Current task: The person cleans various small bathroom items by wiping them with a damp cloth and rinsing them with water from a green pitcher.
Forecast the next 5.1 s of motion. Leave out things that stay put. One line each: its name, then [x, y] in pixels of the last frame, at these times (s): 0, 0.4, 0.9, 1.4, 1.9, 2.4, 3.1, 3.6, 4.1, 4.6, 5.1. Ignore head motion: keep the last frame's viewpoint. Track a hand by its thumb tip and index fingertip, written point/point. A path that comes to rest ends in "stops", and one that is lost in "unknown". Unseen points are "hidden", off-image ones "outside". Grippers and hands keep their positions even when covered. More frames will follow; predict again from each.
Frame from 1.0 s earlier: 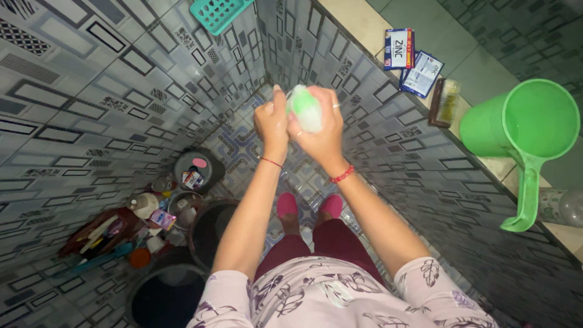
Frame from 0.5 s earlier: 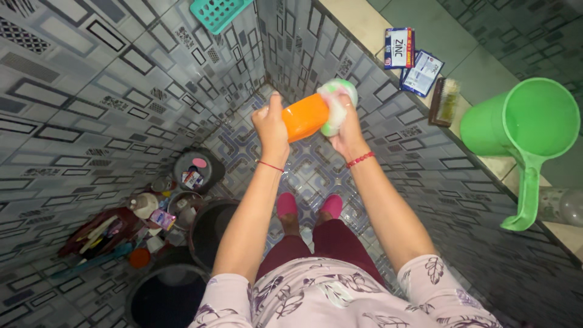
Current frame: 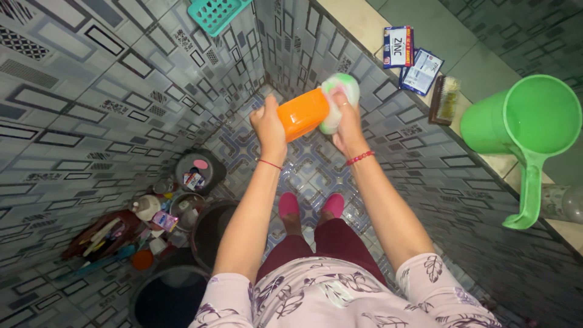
orange plastic soap dish: [302, 115] [300, 116] [298, 118] [290, 119] [293, 127] [292, 135] [300, 128] [296, 116] [294, 128] [283, 117] [299, 134]
green and white bath sponge: [339, 99] [309, 105] [330, 96] [334, 94] [323, 103] [306, 103] [327, 90] [347, 84] [310, 93] [304, 129] [313, 93]
left hand: [270, 97]/[275, 117] [280, 90]/[284, 109] [273, 96]/[276, 120] [253, 106]/[272, 111] [280, 90]/[276, 121] [271, 90]/[280, 118] [270, 100]/[275, 124] [261, 99]/[279, 98] [271, 102]/[289, 98] [258, 104]/[276, 97] [285, 102]/[295, 95]
right hand: [338, 94]/[331, 84] [298, 114]/[307, 92] [324, 94]/[329, 78] [333, 93]/[327, 77] [320, 107]/[322, 79] [295, 109]/[310, 80] [318, 91]/[331, 67] [340, 88]/[365, 64] [293, 102]/[312, 75] [294, 137]/[305, 110] [301, 96]/[319, 75]

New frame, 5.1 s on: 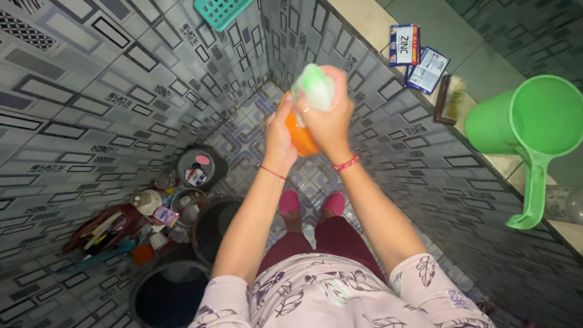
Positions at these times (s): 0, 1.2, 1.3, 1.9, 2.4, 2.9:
orange plastic soap dish: [301, 130] [285, 95] [286, 102] [296, 117] [299, 113] [290, 83]
green and white bath sponge: [314, 88] [303, 110] [300, 123] [342, 100] [331, 83] [319, 113]
left hand: [287, 98]/[297, 92] [276, 97]/[290, 92] [269, 94]/[284, 88] [272, 98]/[290, 91] [297, 89]/[307, 94] [262, 67]/[280, 57]
right hand: [302, 92]/[321, 70] [287, 116]/[311, 92] [286, 127]/[309, 102] [331, 100]/[352, 83] [317, 84]/[341, 65] [308, 115]/[331, 94]

